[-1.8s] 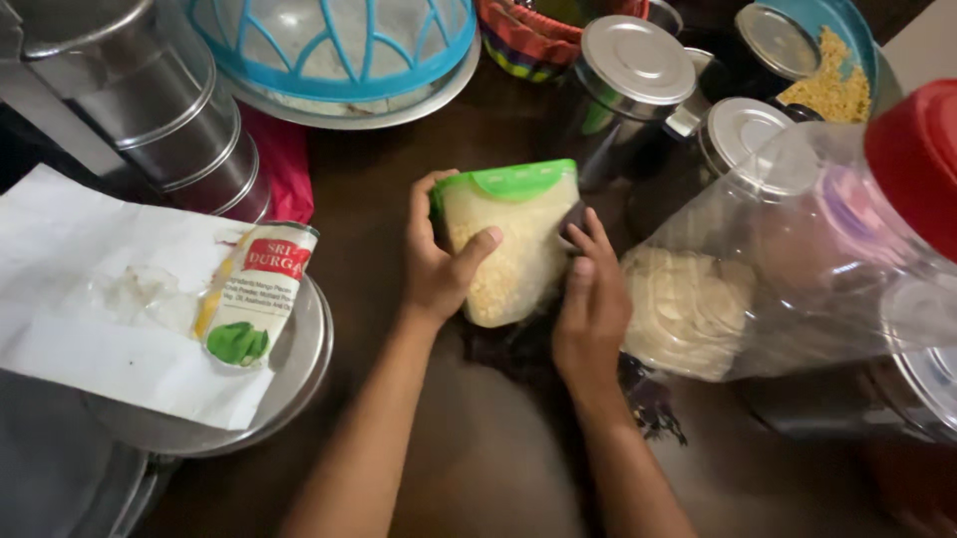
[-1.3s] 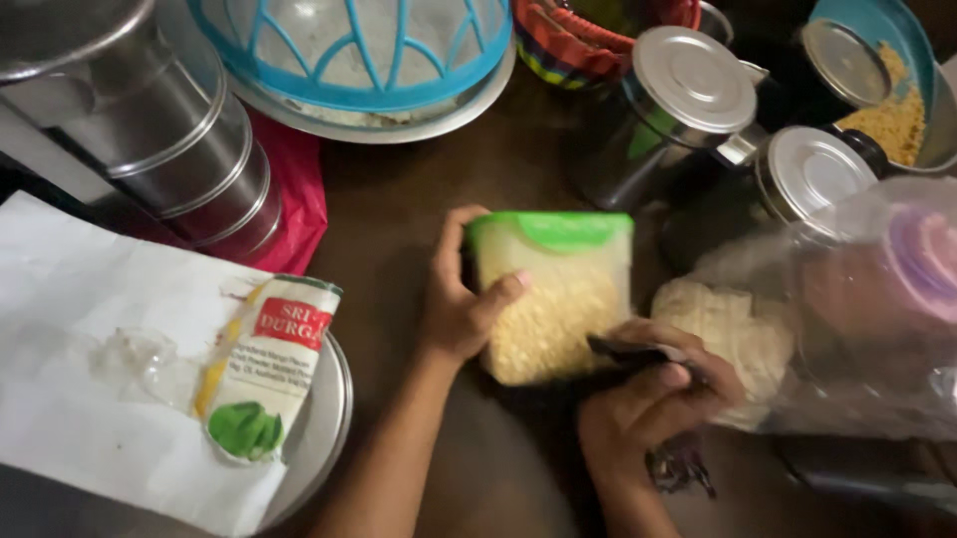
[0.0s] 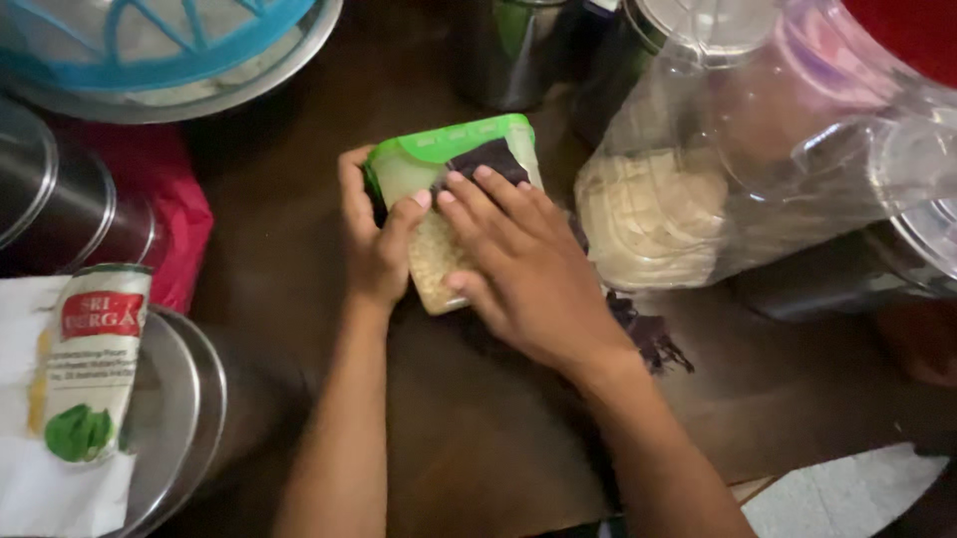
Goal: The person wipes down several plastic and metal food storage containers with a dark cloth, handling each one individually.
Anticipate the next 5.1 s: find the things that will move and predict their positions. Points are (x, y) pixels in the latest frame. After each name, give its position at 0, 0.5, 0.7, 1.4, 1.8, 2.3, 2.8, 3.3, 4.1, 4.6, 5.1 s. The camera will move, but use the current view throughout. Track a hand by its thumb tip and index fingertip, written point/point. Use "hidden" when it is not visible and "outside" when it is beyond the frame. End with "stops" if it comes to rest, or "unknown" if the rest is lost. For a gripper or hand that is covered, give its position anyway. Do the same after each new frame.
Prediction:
plastic grain container with green lid: (452, 206) (456, 208) (455, 218) (449, 215) (457, 213) (454, 219) (462, 198) (464, 214) (468, 209) (457, 236) (454, 228)
dark checked cloth: (576, 276) (579, 270) (573, 296) (549, 277) (543, 284) (517, 317) (552, 293) (520, 323) (566, 299) (541, 333) (579, 313)
left hand: (416, 198)/(390, 154) (416, 196)/(392, 157) (422, 197)/(393, 160) (397, 181)/(380, 163) (386, 178)/(382, 156) (399, 180)/(388, 143) (357, 176)/(391, 156) (374, 168)/(399, 170) (327, 173)/(409, 181) (333, 167)/(399, 193) (343, 162)/(421, 171)
right hand: (446, 280)/(444, 194) (452, 253)/(450, 180) (479, 226)/(481, 165) (427, 271)/(420, 199) (425, 274)/(419, 238) (525, 206)/(527, 166) (406, 296)/(387, 245) (494, 217)/(488, 164) (412, 301)/(385, 236) (498, 219)/(522, 159) (442, 266)/(451, 190)

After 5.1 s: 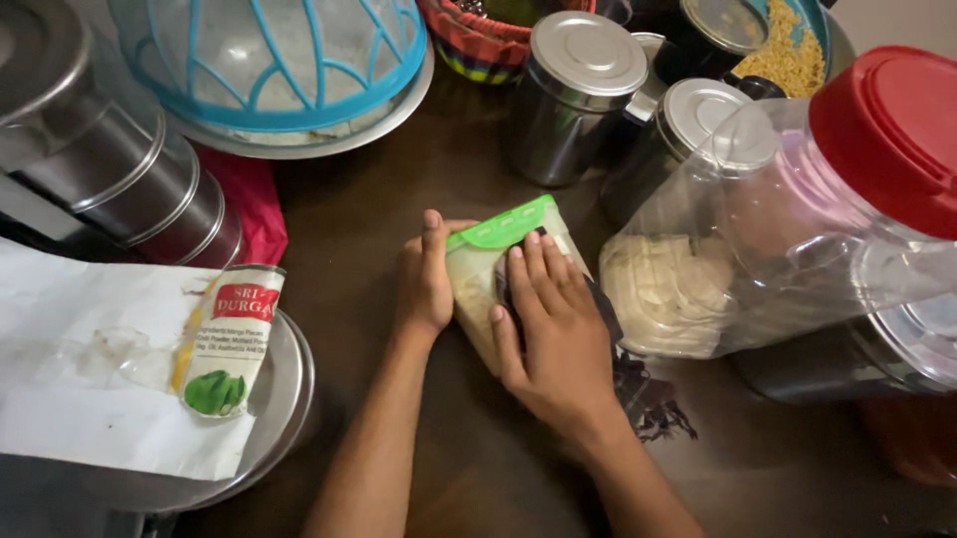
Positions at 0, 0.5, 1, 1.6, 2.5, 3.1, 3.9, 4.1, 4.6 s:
dark checked cloth: (616, 359) (621, 365) (615, 387) (625, 379) (587, 389) (625, 389) (549, 383) (577, 383) (604, 397)
left hand: (427, 213)/(479, 226) (430, 217)/(475, 232) (434, 212)/(480, 228) (422, 219)/(467, 234) (476, 231)/(468, 238) (437, 213)/(442, 222) (433, 220)/(449, 222) (427, 219)/(450, 221) (429, 220)/(458, 225)
right hand: (501, 308)/(516, 246) (501, 323)/(482, 276) (536, 286)/(556, 235) (488, 335)/(469, 298) (511, 306)/(546, 231) (486, 333)/(452, 290) (546, 282)/(561, 242) (538, 291)/(532, 247) (469, 304)/(450, 269)

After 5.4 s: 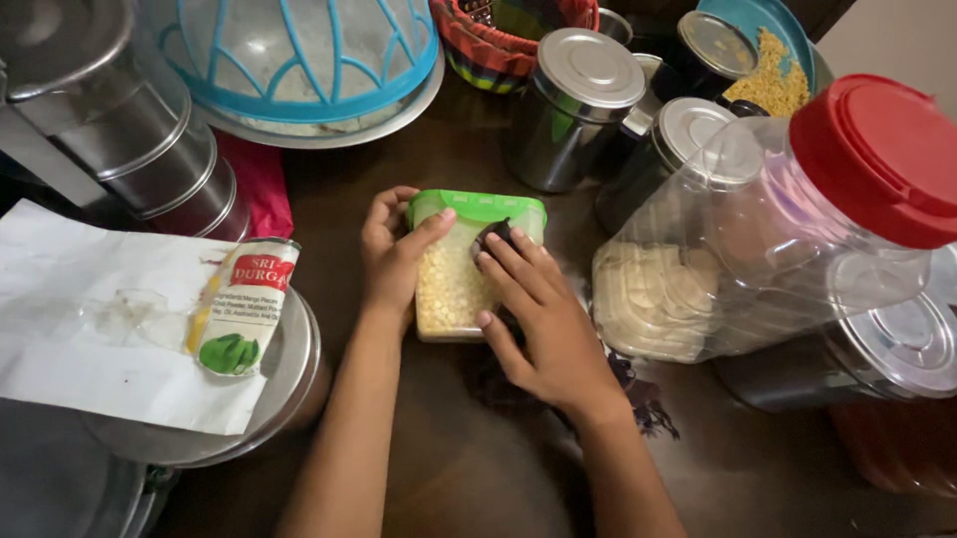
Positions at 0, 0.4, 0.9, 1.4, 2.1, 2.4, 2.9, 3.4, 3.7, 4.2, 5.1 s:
plastic grain container with green lid: (470, 263) (470, 265) (466, 253) (498, 237) (516, 229) (520, 220) (532, 206) (502, 228) (506, 227) (511, 227) (500, 236)
dark checked cloth: (576, 366) (541, 358) (554, 343) (563, 345) (570, 328) (631, 298) (556, 243) (566, 305) (558, 324) (549, 273) (548, 316)
left hand: (444, 216)/(421, 193) (438, 222)/(430, 193) (437, 230)/(372, 158) (512, 272)/(456, 220) (521, 289)/(471, 191) (521, 281)/(470, 180) (513, 277)/(463, 190) (529, 272)/(470, 181) (525, 280)/(466, 186) (524, 283)/(458, 190) (525, 277)/(460, 177)
right hand: (488, 316)/(481, 256) (531, 267)/(544, 239) (526, 267)/(548, 211) (546, 264)/(585, 209) (624, 267)/(627, 242) (760, 181)/(789, 194) (455, 273)/(441, 184) (511, 205)/(523, 140) (539, 224)/(567, 167) (509, 280)/(536, 210) (505, 170)/(515, 169)

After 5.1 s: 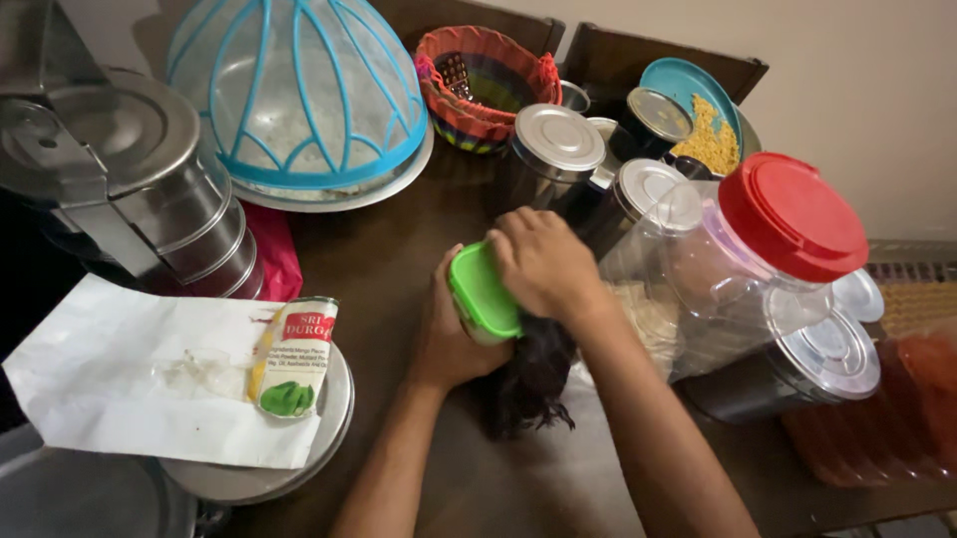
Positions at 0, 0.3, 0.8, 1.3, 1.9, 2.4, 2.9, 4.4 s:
plastic grain container with green lid: (490, 293) (504, 287) (508, 290) (522, 280) (476, 292) (495, 279) (513, 279) (566, 247)
dark checked cloth: (535, 359) (524, 377) (500, 393) (492, 428) (524, 360) (516, 346) (503, 377) (493, 386)
left hand: (513, 326)/(456, 246) (513, 328)/(457, 249) (510, 338)/(459, 253) (486, 312)/(457, 262) (512, 340)/(463, 249) (505, 342)/(463, 250) (498, 307)/(449, 261) (491, 285)/(509, 273)
right hand: (492, 239)/(500, 235) (553, 261)/(562, 256) (540, 319)/(568, 272) (448, 341)/(440, 284) (472, 240)/(485, 238) (536, 240)/(545, 227) (559, 325)/(566, 284) (512, 311)/(534, 280)

